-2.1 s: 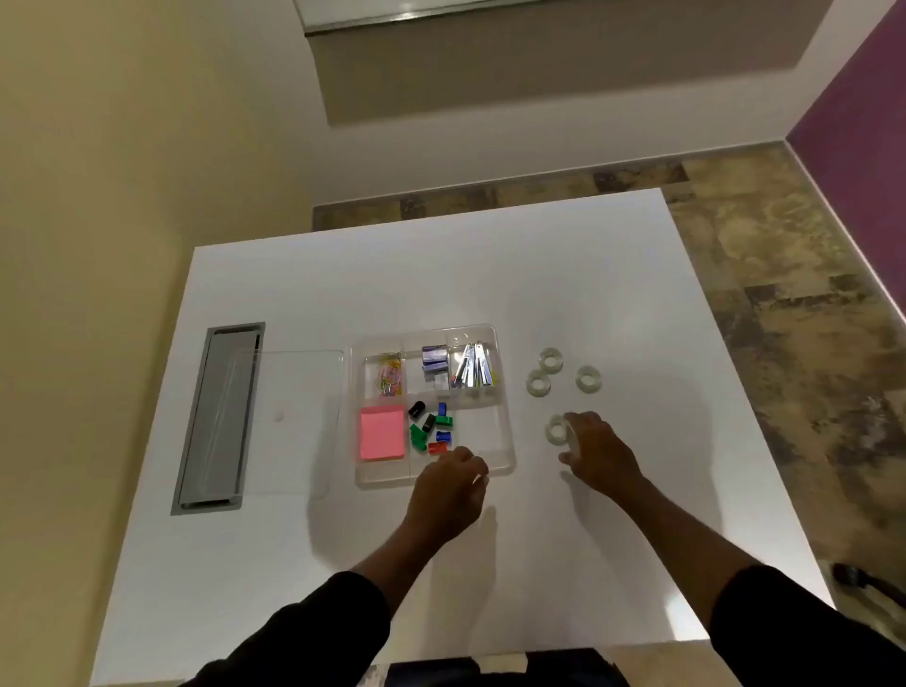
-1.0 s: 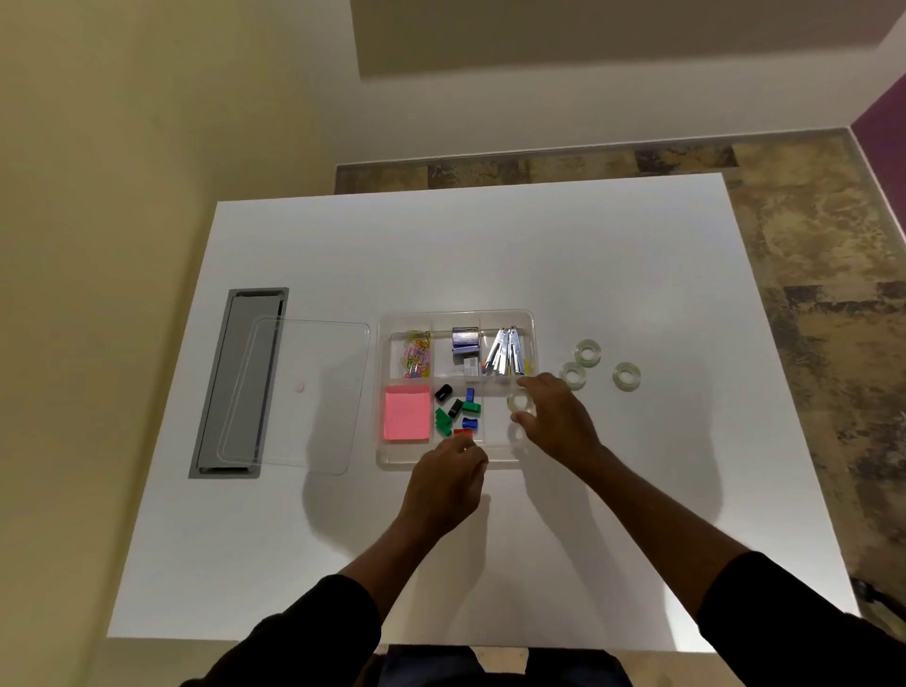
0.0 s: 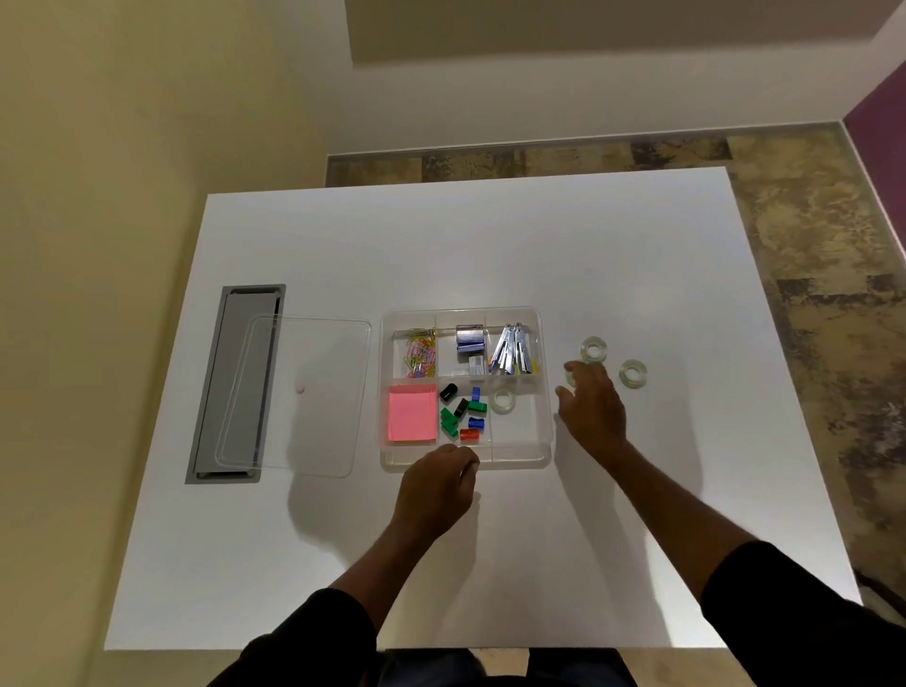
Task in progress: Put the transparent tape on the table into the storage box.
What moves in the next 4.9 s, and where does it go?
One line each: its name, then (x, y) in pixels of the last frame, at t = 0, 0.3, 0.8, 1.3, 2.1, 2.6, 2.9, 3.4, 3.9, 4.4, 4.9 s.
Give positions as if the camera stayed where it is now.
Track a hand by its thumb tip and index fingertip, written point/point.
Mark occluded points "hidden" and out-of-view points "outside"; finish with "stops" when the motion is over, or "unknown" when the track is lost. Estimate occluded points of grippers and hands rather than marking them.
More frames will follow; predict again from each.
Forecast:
transparent tape roll: (573, 375) (580, 391) (570, 406) (505, 392) stops
transparent tape roll: (633, 374) (633, 374) (633, 374) (633, 374) (633, 374) (599, 402) (558, 389) (520, 401) stops
transparent tape roll: (593, 350) (593, 350) (593, 350) (593, 350) (593, 350) (593, 350) (593, 350) (593, 350) (593, 350) (581, 356) (571, 377)
left hand: (471, 460)/(471, 462) (476, 463)/(476, 467) (481, 466)/(481, 470) (475, 472)/(475, 476) (485, 468)/(486, 472) (491, 471)/(491, 472) (486, 474)/(486, 476) (475, 478)/(476, 479) (478, 476)/(478, 477) (479, 471)/(479, 474) (478, 468)/(479, 472)
right hand: (567, 395)/(573, 372) (581, 417)/(589, 395) (573, 412)/(580, 398) (505, 411)/(505, 380) (601, 412)/(622, 354) (612, 410)/(607, 398) (561, 410)/(561, 379) (528, 415)/(521, 383) (579, 392)/(583, 351) (593, 383)/(582, 362) (572, 394)/(569, 362)

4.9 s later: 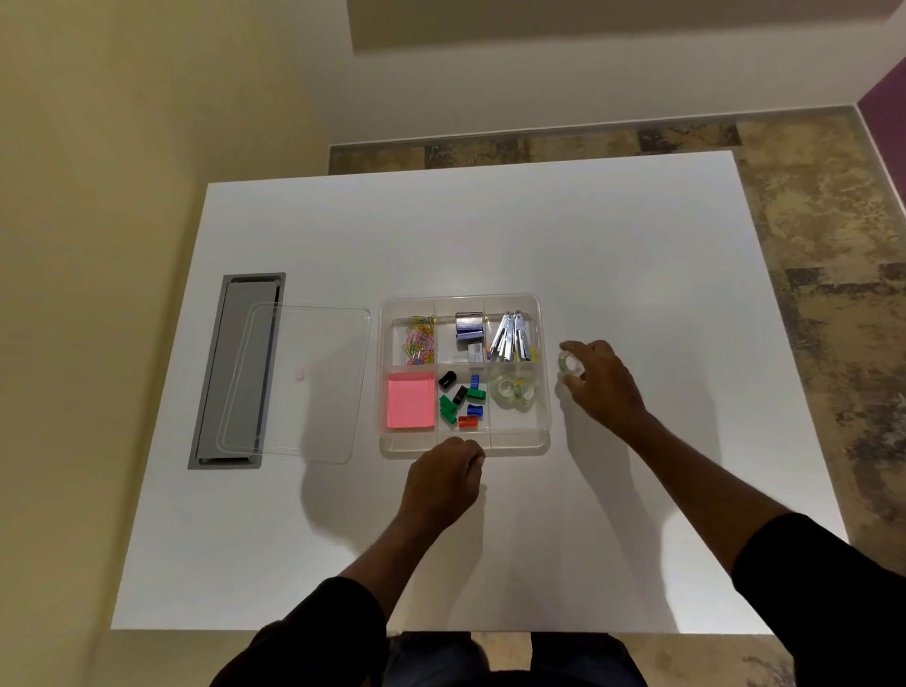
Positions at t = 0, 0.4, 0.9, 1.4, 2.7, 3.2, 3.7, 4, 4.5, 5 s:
transparent tape roll: (522, 394) (522, 394) (522, 394) (520, 407) (504, 415) stops
transparent tape roll: (571, 364) (520, 386) (518, 391) (517, 394) (514, 393) (511, 392) (511, 389) (511, 389) (507, 396) (507, 396)
left hand: (476, 454)/(477, 458) (473, 465)/(474, 468) (463, 469)/(465, 473) (470, 464)/(470, 444) (468, 464)/(465, 430) stops
right hand: (571, 380)/(568, 349) (527, 401)/(524, 373) (538, 400)/(532, 381) (537, 403)/(534, 393) (522, 415)/(520, 408) (518, 419)/(513, 410) (519, 403)/(532, 381) (515, 402)/(530, 380) (501, 421)/(506, 388) (516, 409)/(503, 391)

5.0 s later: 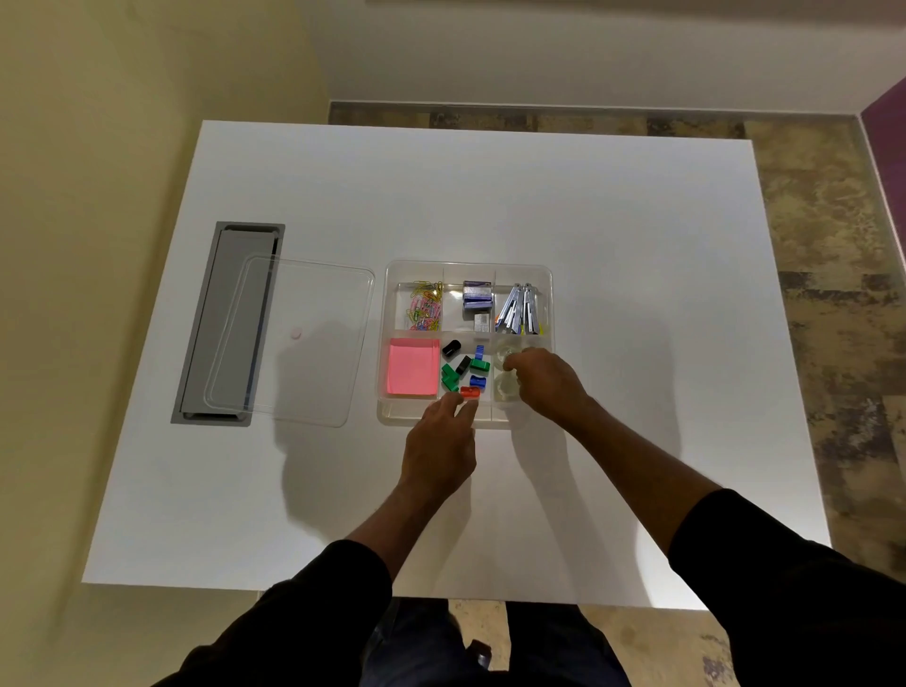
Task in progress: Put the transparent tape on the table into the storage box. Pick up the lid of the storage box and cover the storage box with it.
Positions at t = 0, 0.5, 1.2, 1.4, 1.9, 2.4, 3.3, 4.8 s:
transparent tape roll: (514, 368) (515, 370) (520, 360) (517, 373) (510, 385) stops
clear plastic box lid: (294, 336) (294, 336) (294, 336) (294, 336) (294, 336) (294, 336) (285, 336) (303, 302)
left hand: (469, 436)/(469, 401) (470, 435)/(470, 398) (469, 439)/(471, 402) (460, 444)/(471, 395) (459, 446)/(470, 394) (415, 420)/(423, 398) (266, 423)/(261, 415) (262, 360)/(269, 366)
right hand: (522, 381)/(510, 363) (522, 383)/(515, 366) (523, 377)/(531, 350) (527, 374)/(530, 344) (526, 366)/(529, 341) (505, 352)/(499, 342) (311, 416)/(311, 419) (371, 289)/(376, 293)

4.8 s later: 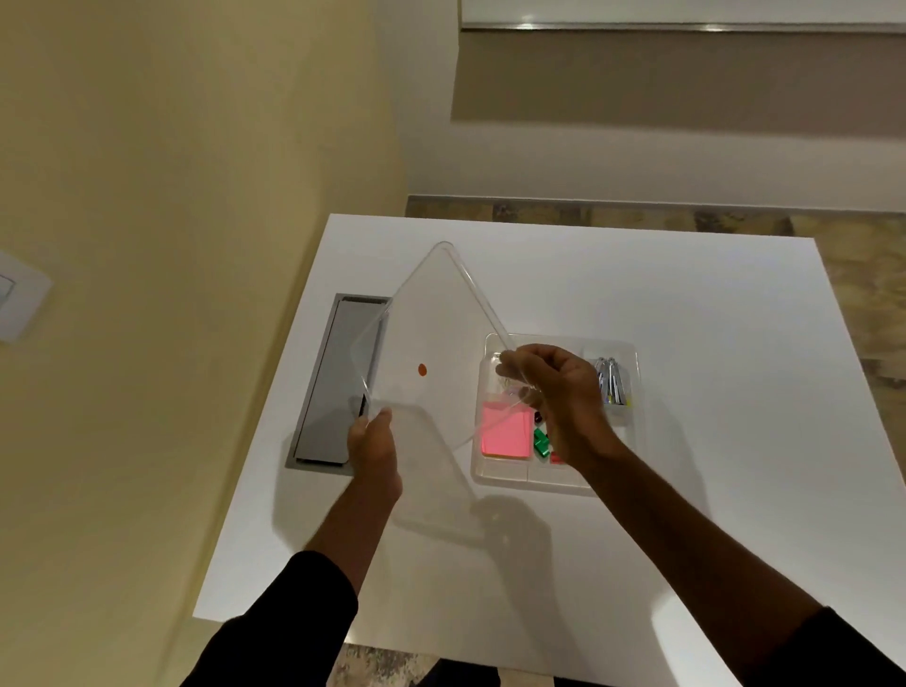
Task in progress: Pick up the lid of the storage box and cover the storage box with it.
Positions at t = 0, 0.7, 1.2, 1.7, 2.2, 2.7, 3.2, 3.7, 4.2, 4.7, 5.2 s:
clear plastic box lid: (429, 364) (536, 381) (562, 397) stops
left hand: (389, 413)/(389, 419) (447, 410)/(450, 395) (481, 416)/(472, 404) (481, 416)/(472, 404) (488, 416)/(465, 398) (554, 470)/(512, 409) (549, 460)/(512, 410) (543, 396)/(506, 352) (537, 379)/(503, 336) (534, 401)/(502, 355) (541, 418)/(498, 373)
right hand: (513, 356)/(513, 359) (642, 404)/(640, 399) (657, 422)/(655, 422) (652, 426)/(648, 427) (645, 424)/(658, 412) (583, 458)/(626, 412) (586, 457)/(622, 415) (593, 407)/(627, 359) (588, 389)/(618, 340) (583, 405)/(624, 362) (581, 420)/(627, 379)

